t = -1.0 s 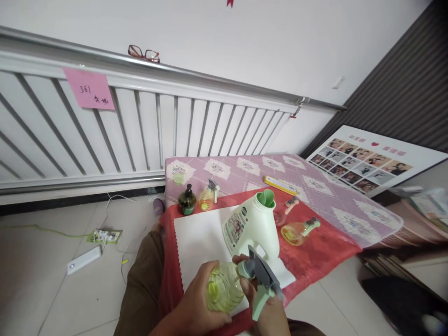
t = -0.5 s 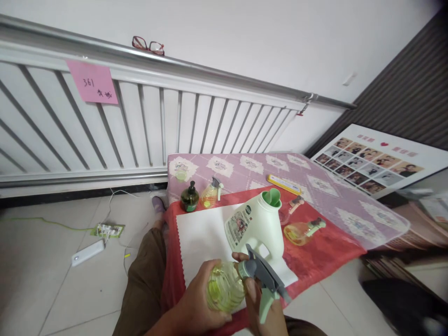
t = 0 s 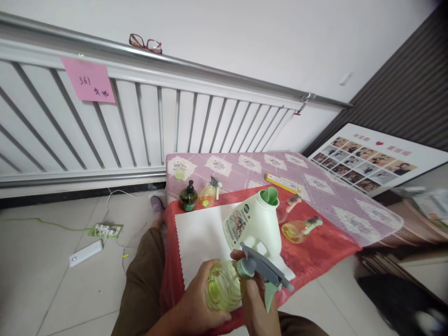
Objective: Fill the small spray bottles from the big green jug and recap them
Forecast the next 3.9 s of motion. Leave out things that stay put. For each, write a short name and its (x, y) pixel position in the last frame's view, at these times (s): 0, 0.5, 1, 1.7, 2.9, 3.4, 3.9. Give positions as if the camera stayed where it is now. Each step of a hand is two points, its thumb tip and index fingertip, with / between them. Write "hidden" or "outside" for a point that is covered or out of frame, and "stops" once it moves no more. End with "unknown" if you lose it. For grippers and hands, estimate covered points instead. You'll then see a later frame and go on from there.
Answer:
big pale green detergent jug: (254, 225) (254, 225) (254, 225) (254, 225) (254, 225) (255, 233) (238, 231)
ribbed yellow-green spray bottle body: (224, 286) (224, 287) (225, 286) (224, 288) (206, 272) (195, 260) (174, 246)
grey and green trigger spray head: (263, 269) (263, 269) (264, 268) (317, 272) hidden hidden (263, 237)
left hand: (227, 321)/(221, 262) (226, 324)/(220, 263) (225, 323)/(219, 262) (218, 324)/(215, 264) (205, 297)/(200, 252) (198, 278)/(188, 243) (182, 261)/(167, 231)
right hand: (244, 275)/(242, 254) (243, 275)/(240, 257) (245, 275)/(245, 256) (292, 267)/(291, 262) (274, 239)/(275, 239) (260, 247)/(261, 241) (244, 246)/(244, 239)

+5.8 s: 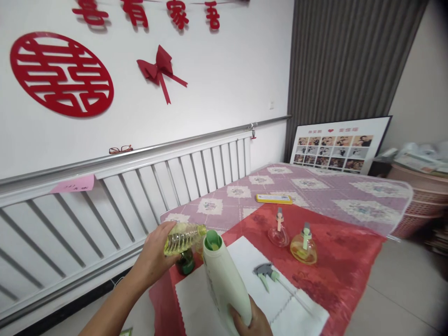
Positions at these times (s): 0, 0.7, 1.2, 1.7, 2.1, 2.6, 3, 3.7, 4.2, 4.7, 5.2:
left hand: (176, 250)/(177, 223) (175, 247)/(179, 222) (174, 244)/(180, 220) (174, 242)/(181, 218) (174, 241)/(181, 218) stops

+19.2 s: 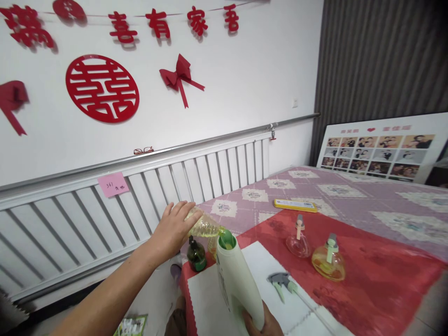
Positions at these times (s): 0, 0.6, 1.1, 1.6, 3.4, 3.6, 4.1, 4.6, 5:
big pale green detergent jug: (239, 283) (239, 283) (238, 283) (239, 282) (250, 264) stops
ribbed yellow-green spray bottle body: (202, 224) (203, 224) (205, 223) (207, 222) (188, 323) (202, 317) (221, 315) stops
grey and green trigger spray head: (282, 282) (282, 282) (282, 282) (282, 282) (282, 282) (282, 282) (282, 282) (294, 269) (306, 254)
left hand: (185, 227)/(202, 212) (185, 226)/(202, 211) (184, 225)/(204, 210) (188, 219)/(210, 209) outside/(180, 307) (205, 334)/(190, 302) (225, 331)/(208, 299) (226, 335)/(207, 297) outside/(211, 298)
right hand: (244, 310)/(243, 296) (244, 311)/(243, 296) (245, 309)/(243, 296) (244, 311)/(243, 297) (247, 275)/(252, 273) (246, 279)/(250, 274) (285, 282)/(287, 279) unknown

